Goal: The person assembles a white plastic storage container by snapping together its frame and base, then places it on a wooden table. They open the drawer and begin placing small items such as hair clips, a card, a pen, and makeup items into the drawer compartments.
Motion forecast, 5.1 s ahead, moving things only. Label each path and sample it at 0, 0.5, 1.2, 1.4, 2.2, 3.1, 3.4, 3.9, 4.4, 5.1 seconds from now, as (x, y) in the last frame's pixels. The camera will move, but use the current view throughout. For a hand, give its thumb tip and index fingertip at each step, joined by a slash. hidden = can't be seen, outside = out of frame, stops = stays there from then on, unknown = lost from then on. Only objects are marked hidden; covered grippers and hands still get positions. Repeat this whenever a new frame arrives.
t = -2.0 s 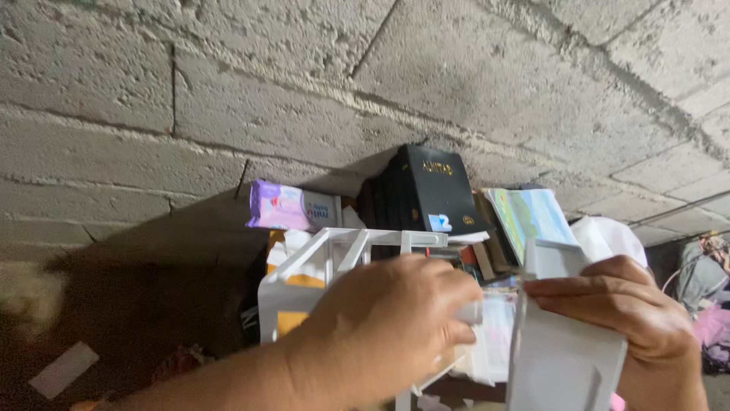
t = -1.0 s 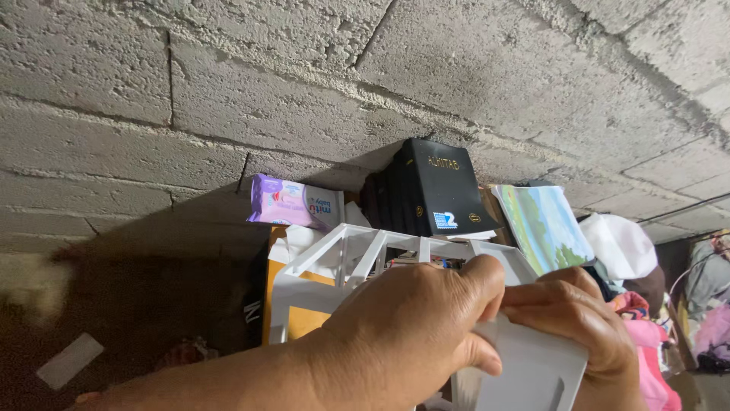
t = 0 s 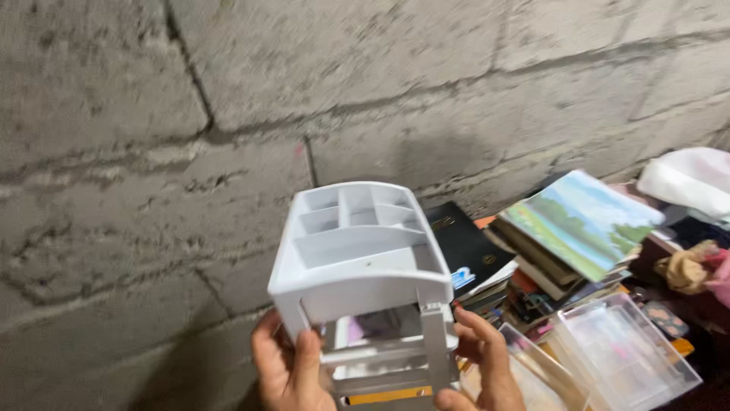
white plastic compartment tray: (360, 249) (414, 207) (444, 241) (448, 241) (404, 278) (413, 294) (414, 288) (418, 287) (425, 317) (431, 285)
white plastic drawer frame: (386, 360) (440, 327) (501, 311) (501, 313) (495, 328) (507, 327) (508, 319) (506, 316) (515, 321) (520, 320)
left hand: (307, 335)/(291, 307) (339, 322)/(282, 252) (468, 346)/(466, 282) (467, 339)/(460, 278) (430, 363)/(424, 318) (435, 372)/(426, 321) (430, 363)/(421, 314) (438, 363)/(429, 308) (422, 343)/(418, 298) (451, 358)/(442, 303)
right hand: (444, 394)/(461, 328) (464, 344)/(470, 306) (471, 380)/(468, 341) (468, 379)/(472, 338) (483, 409)/(479, 368) (494, 406)/(482, 368) (490, 395)/(478, 357) (491, 391)/(472, 349) (493, 387)/(473, 348) (497, 387)/(483, 356)

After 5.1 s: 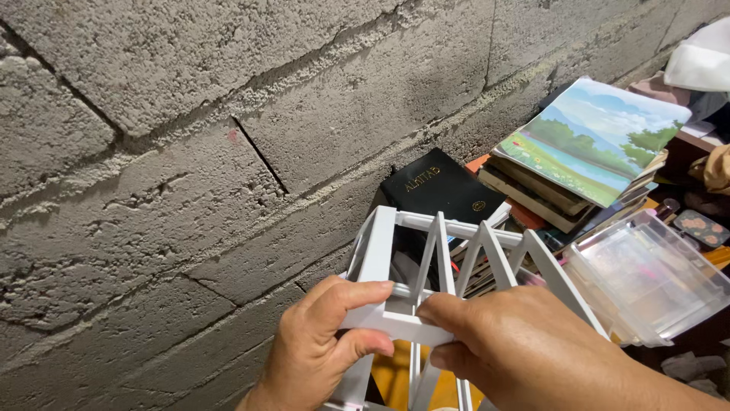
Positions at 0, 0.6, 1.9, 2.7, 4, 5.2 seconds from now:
white plastic compartment tray: (367, 274) (372, 251) (375, 256) (388, 248) (402, 147) (422, 142)
white plastic drawer frame: (473, 291) (447, 322) (471, 319) (484, 315) (426, 297) (438, 295)
left hand: (394, 349)/(381, 292) (386, 301)/(371, 227) (374, 341)/(361, 313) (366, 327)/(355, 337) (271, 273)/(277, 224) (278, 277)/(285, 248)
right hand: (448, 369)/(437, 335) (467, 309)/(470, 295) (509, 282)/(501, 267) (529, 279)/(515, 261) (484, 285)/(490, 263) (508, 283)/(507, 257)

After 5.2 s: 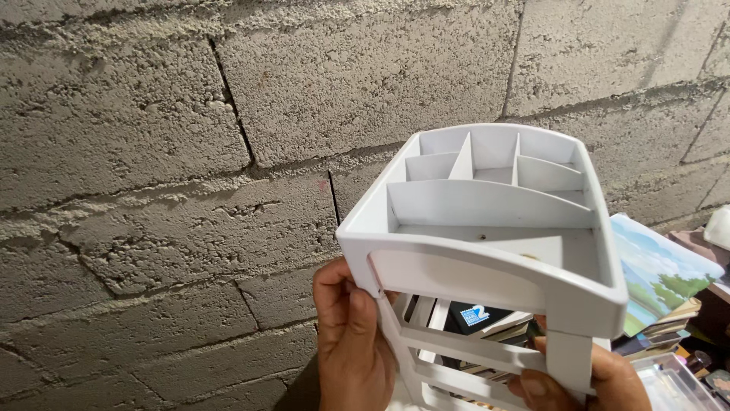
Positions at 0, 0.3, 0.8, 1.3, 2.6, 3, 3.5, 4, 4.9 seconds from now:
white plastic compartment tray: (485, 217) (482, 221) (468, 221) (479, 224) (431, 280) (401, 380) (417, 387) (427, 394) (430, 384)
white plastic drawer frame: (473, 354) (476, 358) (469, 357) (476, 361) (463, 389) outside outside outside outside
left hand: (357, 290)/(365, 269) (359, 290)/(360, 272) (401, 307)/(355, 268) (388, 303)/(359, 284) (297, 306)/(330, 269) outside/(348, 378) outside/(373, 380) outside/(353, 407) outside
right hand: (538, 370)/(540, 344) (532, 371)/(539, 346) (528, 365)/(531, 342) (526, 384)/(531, 353) (518, 409)/(523, 389) outside outside outside (488, 391)/(490, 381)

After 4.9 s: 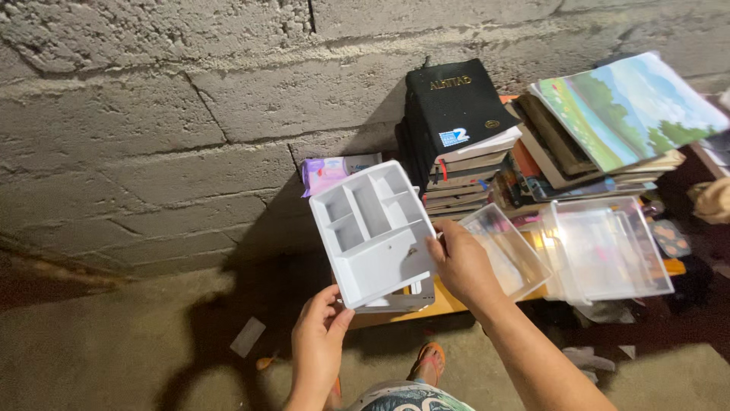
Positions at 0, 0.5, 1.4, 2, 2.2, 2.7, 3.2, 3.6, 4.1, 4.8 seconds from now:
white plastic compartment tray: (374, 232) (386, 238) (387, 234) (384, 230) (384, 230) (376, 231) (388, 227) (391, 238) (386, 239) (391, 227)
white plastic drawer frame: (388, 299) (382, 302) (383, 300) (382, 296) (382, 297) (356, 296) (358, 270) (354, 271) (352, 281) hidden
left hand: (352, 313)/(340, 288) (344, 308)/(337, 299) (355, 306)/(340, 297) (360, 301)/(341, 283) (359, 302)/(341, 279) (356, 315)/(328, 263) (329, 201)/(333, 185) (317, 203)/(330, 197) (309, 194)/(330, 191) (371, 201)/(353, 166)
right hand: (430, 241)/(434, 234) (441, 254)/(447, 250) (437, 257)/(437, 258) (436, 248)/(438, 248) (435, 247)/(440, 246) (429, 241)/(430, 236) (437, 240)/(435, 237) (443, 243)/(445, 236) (436, 242)/(436, 234) (448, 286)/(441, 260)

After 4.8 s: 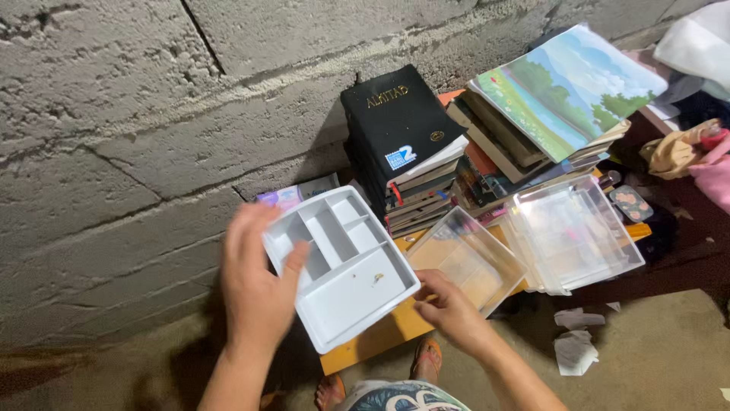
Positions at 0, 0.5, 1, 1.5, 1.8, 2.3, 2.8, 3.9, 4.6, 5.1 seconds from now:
white plastic compartment tray: (340, 266) (337, 259) (334, 260) (329, 261) (333, 268) (327, 265) (317, 251) (320, 217) (311, 208) (329, 230)
white plastic drawer frame: hidden hidden hidden hidden hidden (344, 333) (321, 327) (345, 296) (341, 292) (346, 309)
left hand: (307, 251)/(278, 220) (405, 307)/(424, 276) (399, 310)/(419, 277) (398, 310)/(423, 279) (408, 342)/(419, 319) (394, 334)/(392, 322) (368, 309)/(373, 306) (314, 297)/(275, 260) (296, 285)/(259, 258) (321, 303)/(294, 279)
right hand: (416, 308)/(405, 281) (399, 309)/(399, 301) (394, 313)/(393, 305) (392, 316)/(398, 300) (395, 316)/(395, 300) (390, 318)/(387, 305) (375, 314)/(372, 302) (379, 277)/(377, 271) (374, 269)/(373, 264) (412, 276)/(418, 244)

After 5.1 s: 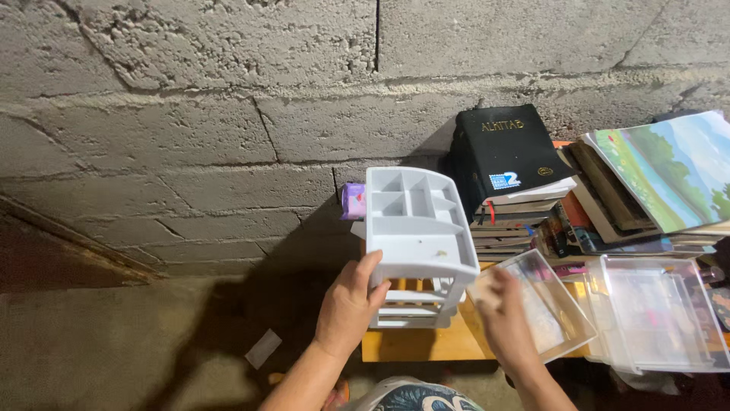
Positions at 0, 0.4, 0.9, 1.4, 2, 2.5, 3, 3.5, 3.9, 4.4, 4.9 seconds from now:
white plastic compartment tray: (417, 223) (407, 242) (395, 245) (388, 241) (409, 251) (424, 243) (406, 252) (358, 266) (386, 257) (396, 238) (505, 201)
white plastic drawer frame: (411, 299) (379, 300) (357, 277) (346, 275) (364, 269) (374, 258) (414, 317) (432, 304) (463, 291) (507, 264) (596, 257)
left hand: (387, 286)/(376, 255) (379, 307)/(349, 277) (377, 315)/(366, 310) (374, 318)/(365, 315) (370, 308)/(366, 284) (402, 298)/(370, 259) (394, 320)/(370, 294) (357, 267)/(345, 252) (350, 240)/(345, 226) (314, 226)/(307, 216) (522, 324)/(494, 221)
right hand: (474, 294)/(488, 266) (391, 318)/(384, 266) (370, 321)/(364, 291) (379, 320)/(368, 297) (384, 329)/(375, 275) (500, 292)/(488, 280) (495, 290)/(483, 282) (518, 270)/(507, 252) (529, 301)/(498, 248) (517, 329)/(513, 296) (526, 332)/(535, 286)

